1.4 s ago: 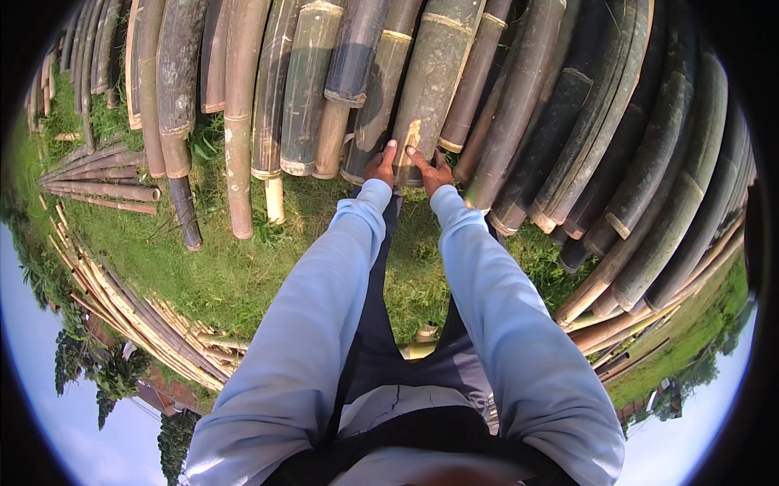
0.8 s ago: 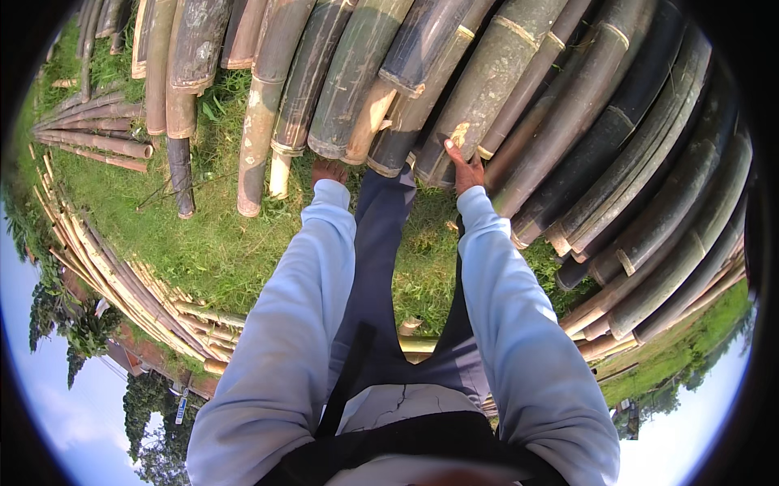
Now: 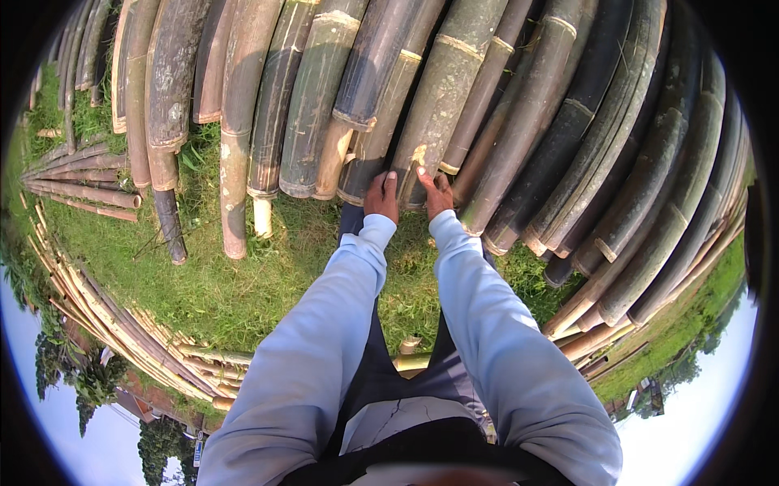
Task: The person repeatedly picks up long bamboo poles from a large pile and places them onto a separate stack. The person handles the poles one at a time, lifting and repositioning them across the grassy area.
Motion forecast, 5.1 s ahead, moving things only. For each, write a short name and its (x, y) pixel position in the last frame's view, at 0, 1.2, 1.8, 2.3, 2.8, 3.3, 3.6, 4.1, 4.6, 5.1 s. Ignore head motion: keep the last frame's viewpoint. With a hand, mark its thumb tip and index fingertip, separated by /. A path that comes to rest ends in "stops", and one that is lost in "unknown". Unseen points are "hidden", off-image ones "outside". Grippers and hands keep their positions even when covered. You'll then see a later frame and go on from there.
dark blue-gray bamboo pole: (375, 58) (375, 58) (375, 58) (375, 58) (375, 58) (375, 58) (375, 58) outside hidden hidden
left hand: (389, 175)/(385, 174) (72, 216)/(121, 192) (202, 264)/(210, 259) (304, 246)/(303, 246) (371, 255)/(361, 266) (329, 272)/(325, 256) (349, 178)/(312, 161) (384, 98)/(353, 76) (338, 95)/(291, 56) (100, 100)/(94, 89)
right hand: (422, 168)/(426, 172) (74, 288)/(135, 185) (364, 223)/(376, 238) (477, 266)/(481, 243) (519, 261)/(515, 256) (505, 282)/(503, 277) (507, 310)/(517, 300) (481, 316)/(502, 304) (476, 295)/(502, 283) (475, 295)/(503, 278)

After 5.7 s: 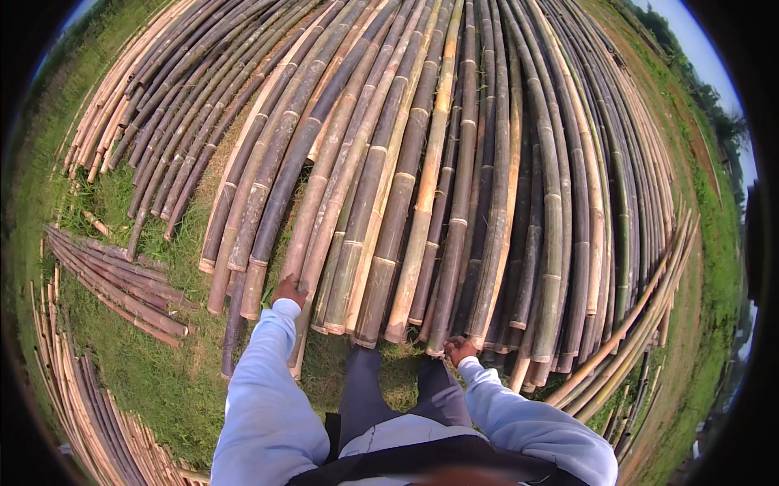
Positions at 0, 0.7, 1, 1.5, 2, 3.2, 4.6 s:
smooth tan and olive bamboo pole: (383, 194) (364, 287) (365, 284) (364, 271) (435, 250) (681, 333) (649, 322)
green-gray bamboo pole: (371, 182) (371, 182) (341, 283) (343, 272) (383, 252) (383, 252) hidden
left hand: (306, 291)/(291, 275) (324, 346)/(329, 346) (307, 345)/(315, 344) (306, 342)/(314, 346) (348, 350)/(357, 356) (557, 301)/(537, 298) (492, 344)/(487, 335)
right hand: (447, 344)/(451, 341) (354, 326)/(351, 339) (353, 319)/(340, 331) (356, 325)/(341, 328) (429, 337)/(399, 342) (534, 477)/(550, 464) (528, 417)/(542, 405)

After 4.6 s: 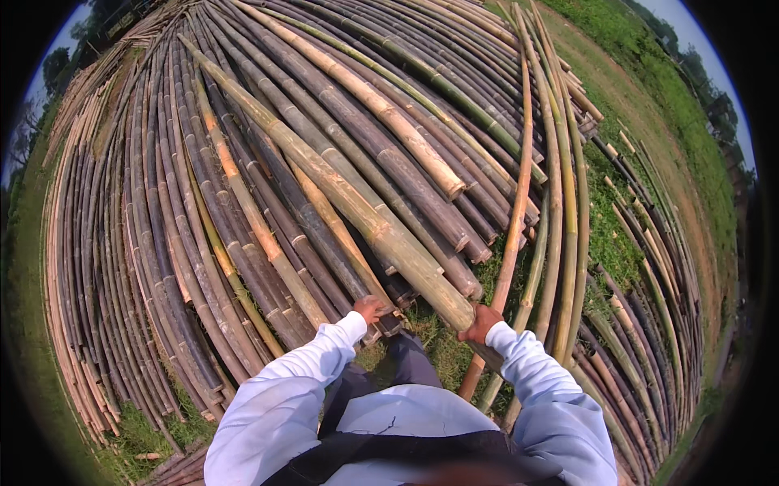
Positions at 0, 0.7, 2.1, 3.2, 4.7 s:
smooth tan and olive bamboo pole: (359, 213) (400, 322) (342, 252) (401, 241) (530, 258)
left hand: (382, 305)/(381, 298) (311, 206)/(319, 210) (331, 228)/(336, 235) (389, 183)/(389, 187) (462, 238)/(455, 225)
right hand: (461, 337)/(473, 312) (526, 461)/(538, 440) (515, 424)/(527, 407) (477, 478)/(499, 462) (492, 396)/(515, 389)

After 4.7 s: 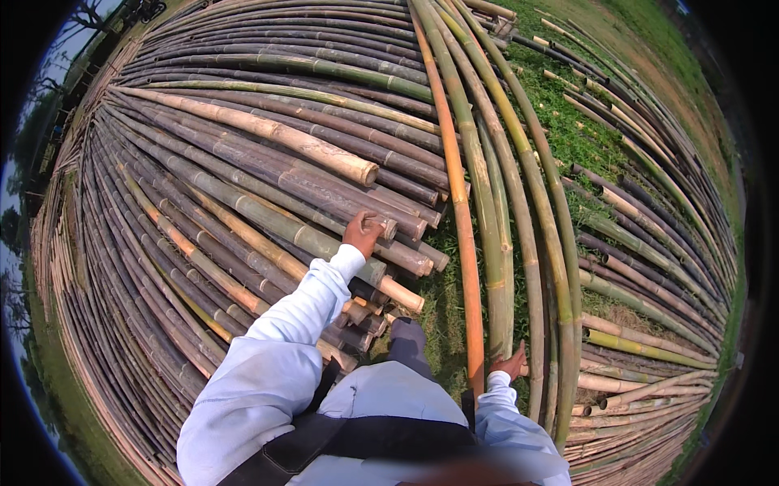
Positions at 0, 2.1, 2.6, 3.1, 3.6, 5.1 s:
smooth tan and olive bamboo pole: (484, 200) hidden hidden hidden hidden (461, 157)
pinkish-tan bamboo pole: hidden (275, 391) (259, 386) (227, 421) (195, 369) (195, 369)
left hand: (384, 227)/(374, 216) (329, 412)/(323, 428) (324, 420)/(318, 424) (285, 473)/(272, 477) (305, 428)/(291, 433) (369, 388)/(364, 388)
right hand: (501, 358)/(522, 343) (405, 333)/(404, 325) (400, 342)/(398, 333) (383, 360)/(382, 351) (388, 359)/(388, 349) (422, 333)/(419, 328)

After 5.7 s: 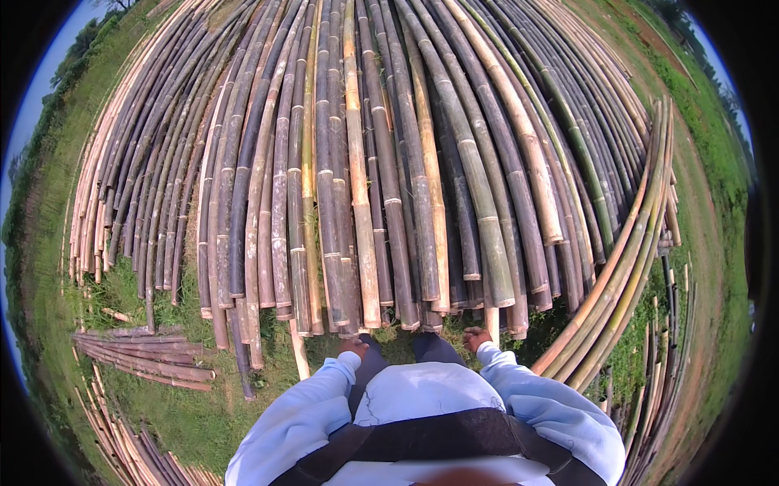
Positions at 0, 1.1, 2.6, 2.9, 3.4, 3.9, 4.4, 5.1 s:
yellow mossy bamboo pole: (433, 182) (433, 182) (416, 193) (409, 175) (403, 155) (289, 116) (287, 126) (507, 188)
left hand: (366, 347)/(360, 344) (364, 333)/(359, 331) (416, 314)/(402, 313) (424, 306)/(419, 305) (424, 304)/(415, 302) (236, 278)/(251, 264) (227, 270)/(248, 268) (532, 332)/(522, 333)
right hand: (464, 339)/(463, 332) (379, 292)/(404, 293) (438, 311)/(425, 310) (432, 311)/(414, 309) (432, 312)/(405, 313) (252, 239)/(233, 246) (241, 240)/(235, 246) (560, 361)/(552, 343)

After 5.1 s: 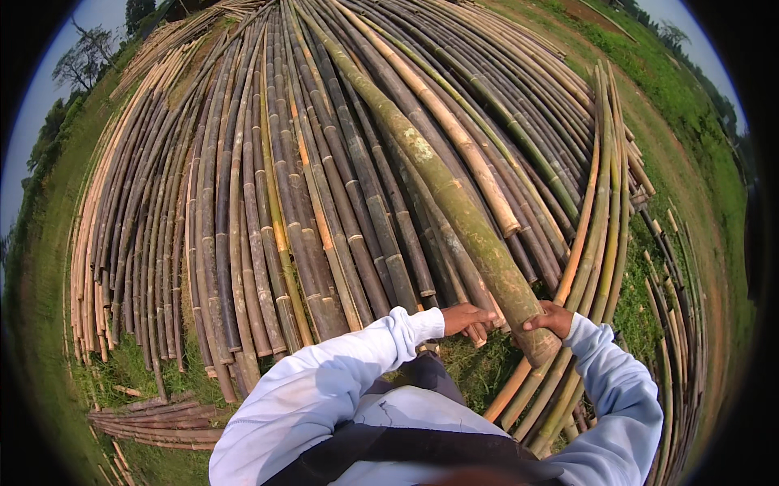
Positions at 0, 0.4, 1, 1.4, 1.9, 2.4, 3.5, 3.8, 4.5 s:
yellow mossy bamboo pole: (444, 194) (438, 201) (459, 215) (427, 227) (434, 212) (437, 266) (443, 239) (432, 248) (414, 238)
left hand: (491, 310)/(489, 317) (430, 221)/(446, 235) (484, 261)/(492, 271) (511, 364)/(511, 361) (475, 363)/(478, 354) (409, 218)/(406, 231) (457, 371)/(460, 369) (417, 223)/(431, 235) (465, 355)/(470, 358)
right hand: (527, 328)/(519, 317) (527, 398)/(523, 383) (562, 418)/(556, 399) (453, 256)/(476, 236) (482, 316)/(492, 301) outside (471, 344)/(480, 328) (491, 442)/(513, 426) (461, 316)/(447, 329)

